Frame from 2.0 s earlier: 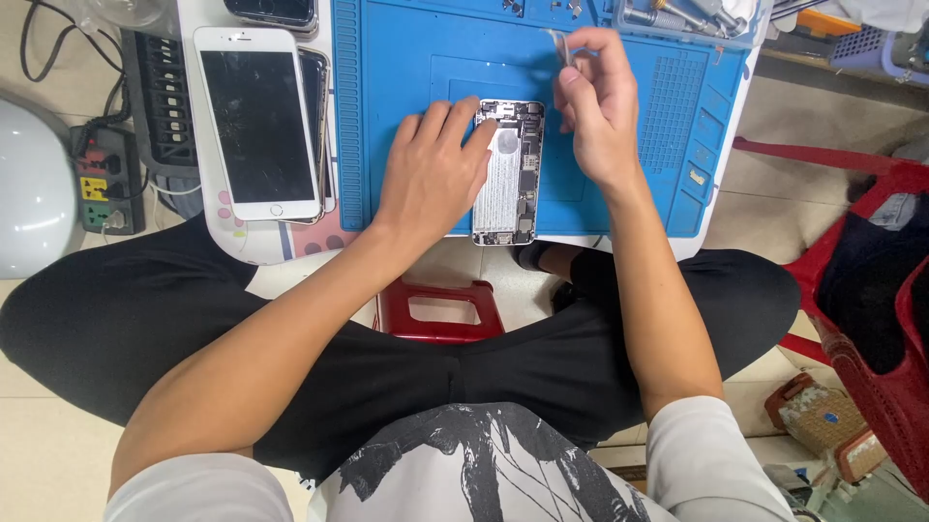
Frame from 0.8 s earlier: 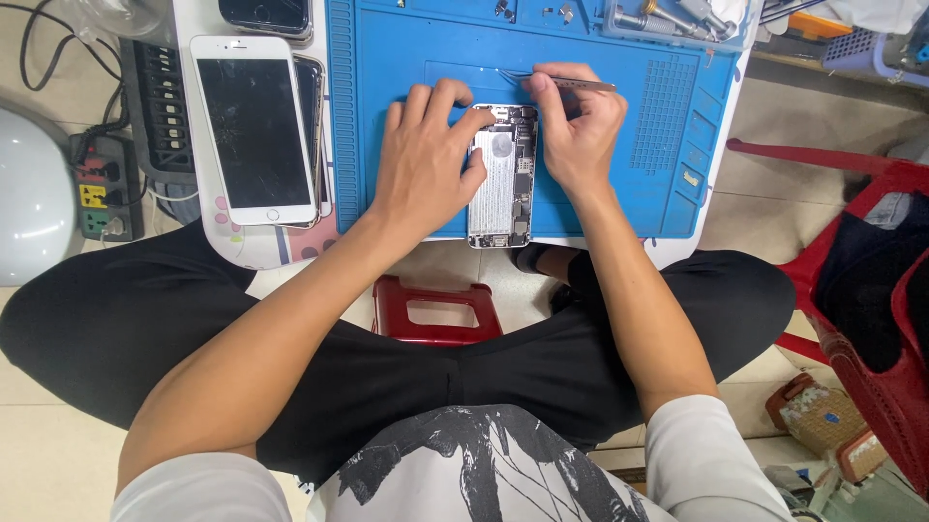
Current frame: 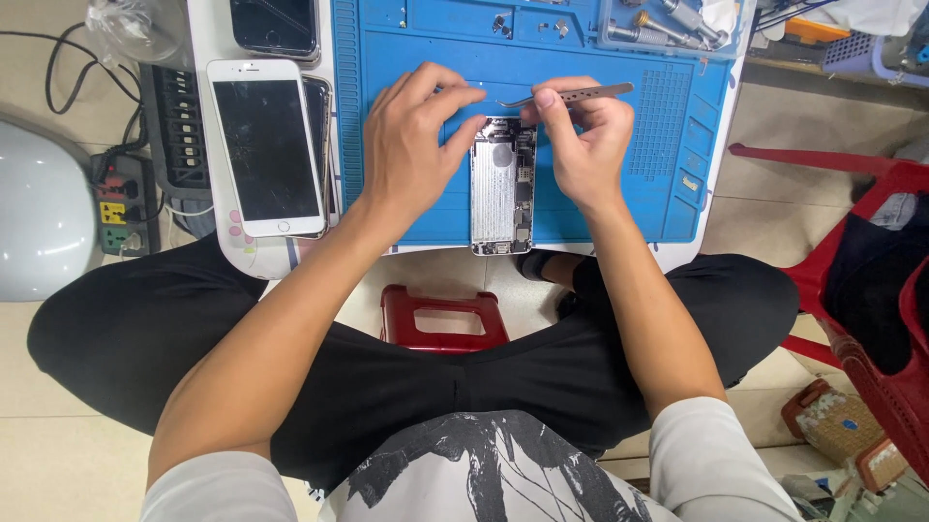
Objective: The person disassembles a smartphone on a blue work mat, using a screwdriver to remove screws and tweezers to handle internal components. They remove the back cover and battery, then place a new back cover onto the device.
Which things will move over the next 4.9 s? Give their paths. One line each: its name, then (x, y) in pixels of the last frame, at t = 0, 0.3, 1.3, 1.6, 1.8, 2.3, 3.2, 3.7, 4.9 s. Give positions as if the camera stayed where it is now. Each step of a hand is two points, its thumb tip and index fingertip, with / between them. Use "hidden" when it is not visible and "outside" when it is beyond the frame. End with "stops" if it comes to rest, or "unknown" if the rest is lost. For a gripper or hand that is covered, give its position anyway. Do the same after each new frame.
metal curved tweezers: (572, 96) (572, 105) (594, 169) (589, 166) (587, 163) (593, 151) (567, 132) (562, 135) (556, 139)
left hand: (484, 116)/(482, 96) (493, 118)/(495, 119) (511, 127)/(510, 121) (514, 124)/(511, 121) (514, 124)/(513, 119) (519, 137)/(510, 108) (481, 124)/(485, 130) (480, 124)/(484, 133) (478, 128)/(480, 137)
right hand: (542, 89)/(530, 107) (540, 102)/(532, 117) (547, 148)/(552, 149) (542, 143)/(546, 146) (541, 143)/(545, 144) (552, 135)/(554, 134) (538, 123)/(537, 125) (532, 127)/(531, 130) (529, 135)/(527, 133)

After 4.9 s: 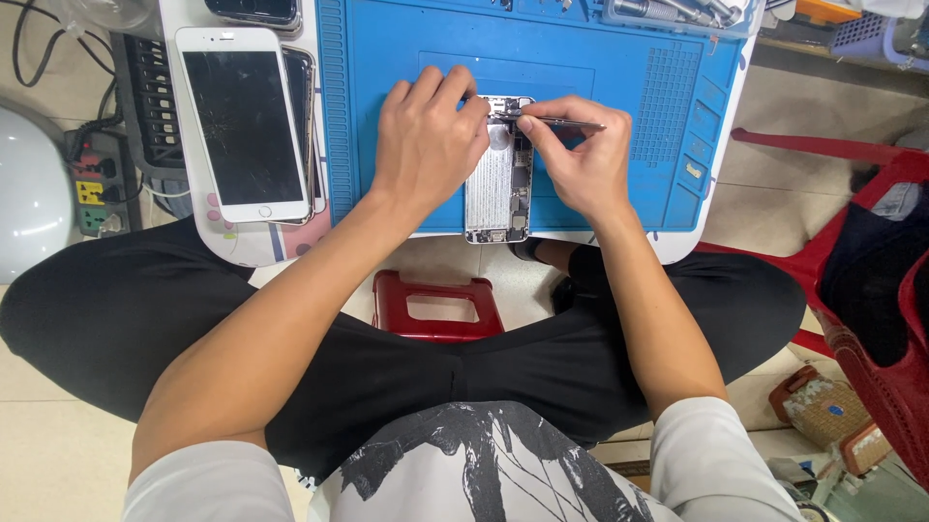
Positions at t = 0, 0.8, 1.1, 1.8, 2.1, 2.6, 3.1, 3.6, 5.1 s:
metal curved tweezers: (553, 122) (589, 99) (580, 107) (565, 113) (550, 92) stops
silver precision screwdriver: outside outside outside outside outside outside (608, 56) (560, 73) (516, 98)
left hand: (470, 108)/(472, 119) (464, 115)/(465, 129) (466, 120)/(461, 135) (472, 118)/(469, 125) (476, 122)/(470, 123) (482, 116)/(468, 129) (489, 123)/(478, 114) (486, 128)/(479, 114) (477, 120)/(466, 136)
right hand: (525, 117)/(522, 115) (565, 90)/(560, 83) (575, 99)/(559, 82) (604, 118)/(551, 84) (643, 71)/(625, 24) outside (580, 63)/(595, 59) (536, 84)/(539, 78) (495, 99)/(503, 89)

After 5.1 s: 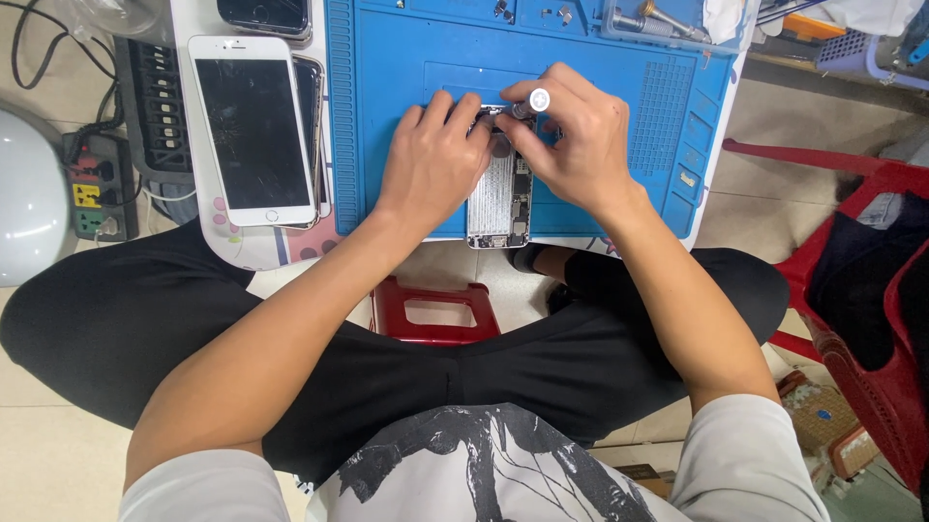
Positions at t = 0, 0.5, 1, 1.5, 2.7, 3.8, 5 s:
silver precision screwdriver: (524, 107) (513, 114) hidden hidden hidden hidden (637, 73)
left hand: (481, 128)/(470, 143) (478, 130)/(466, 146) (477, 126)/(470, 141) (487, 129)/(473, 128) (483, 134)/(467, 113) (482, 132)/(466, 114) (474, 66)/(467, 68)
right hand: (501, 108)/(509, 99) (482, 104)/(526, 109) (514, 96)/(493, 85) (489, 94)/(495, 97) (505, 119)/(497, 123) (498, 123)/(501, 127) (639, 33)/(605, 36)

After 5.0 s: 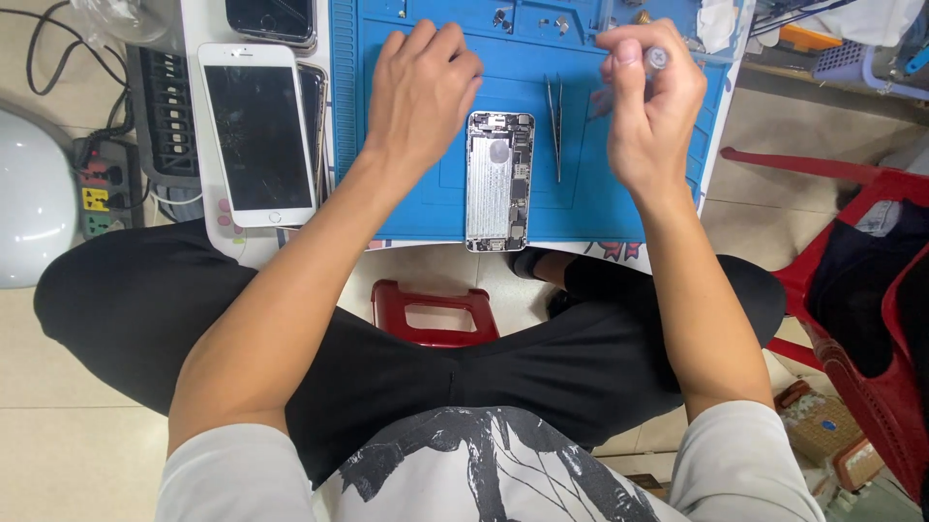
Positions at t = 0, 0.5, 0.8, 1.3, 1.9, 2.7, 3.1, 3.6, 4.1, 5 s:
silver precision screwdriver: (627, 80) (635, 83) (648, 105) (632, 97) (610, 117) (605, 113) (601, 109) (594, 112) (590, 113) (536, 100)
left hand: (473, 75)/(466, 77) (455, 73)/(466, 86) (445, 76)/(465, 76) (512, 90)/(515, 107) (511, 103)/(525, 114) (515, 105)/(525, 112) (523, 113)/(524, 110) (529, 120)/(520, 124) (528, 123)/(522, 125) (482, 158)/(468, 107)
right hand: (629, 42)/(598, 45) (667, 51)/(628, 59) (651, 79)/(639, 102) (602, 90)/(608, 100) (591, 106)/(578, 100) (583, 102)/(574, 98) (586, 101)/(573, 95) (589, 103)/(572, 101) (587, 103)/(569, 103) (504, 96)/(508, 104)

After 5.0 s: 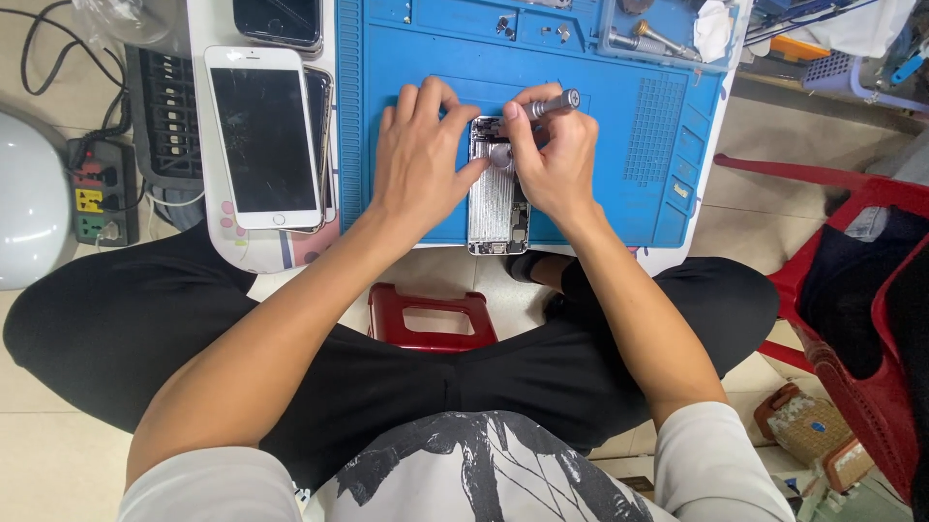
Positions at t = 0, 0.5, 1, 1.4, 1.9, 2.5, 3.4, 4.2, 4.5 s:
silver precision screwdriver: (541, 107) (535, 108) (532, 109) (532, 111) (530, 113) (518, 115) hidden hidden hidden
right hand: (511, 104)/(513, 111) (504, 107)/(509, 119) (501, 110)/(508, 119) (502, 109)/(509, 116) (500, 111)/(507, 115) (486, 120)/(507, 82) (509, 108)/(487, 98) (507, 96)/(490, 81) (489, 94)/(479, 92)

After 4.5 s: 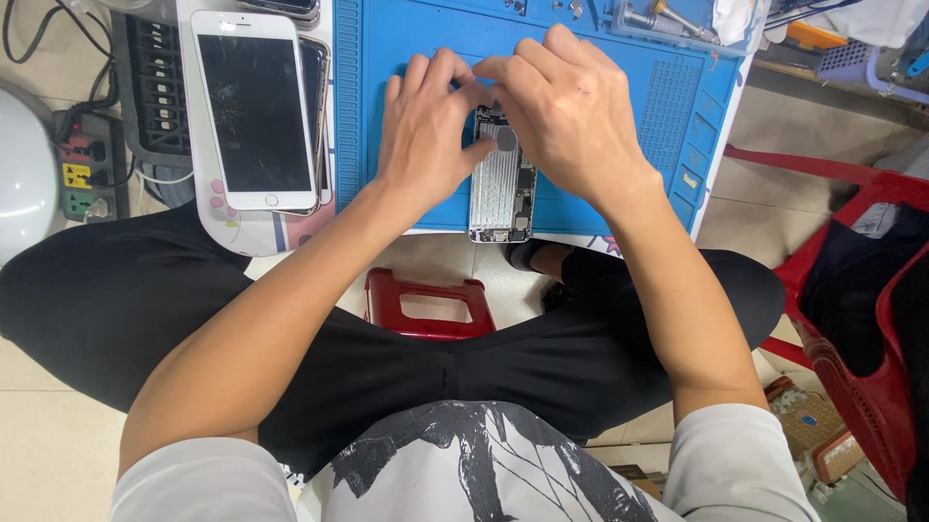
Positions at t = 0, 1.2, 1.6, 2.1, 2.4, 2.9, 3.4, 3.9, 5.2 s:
silver precision screwdriver: hidden outside (714, 0) (694, 4) stops
opened smartphone chassis: (502, 170) (502, 170) (502, 170) (502, 170) (502, 170) (502, 170) (502, 170) (505, 170) (478, 130)
left hand: (491, 141)/(487, 104) (497, 139)/(495, 119) (496, 140)/(497, 112) (496, 111)/(496, 111) (500, 112)/(501, 98) (501, 114)/(501, 94) (523, 173)/(522, 92) (520, 185)/(517, 90) (504, 104)/(497, 38)
right hand: (501, 70)/(491, 68) outside (728, 4)/outside (715, 13)/(716, 4) (723, 9)/(723, 4) (559, 125)/(581, 131) (593, 130)/(610, 140) (735, 105)/(725, 108) (517, 175)/(519, 180)

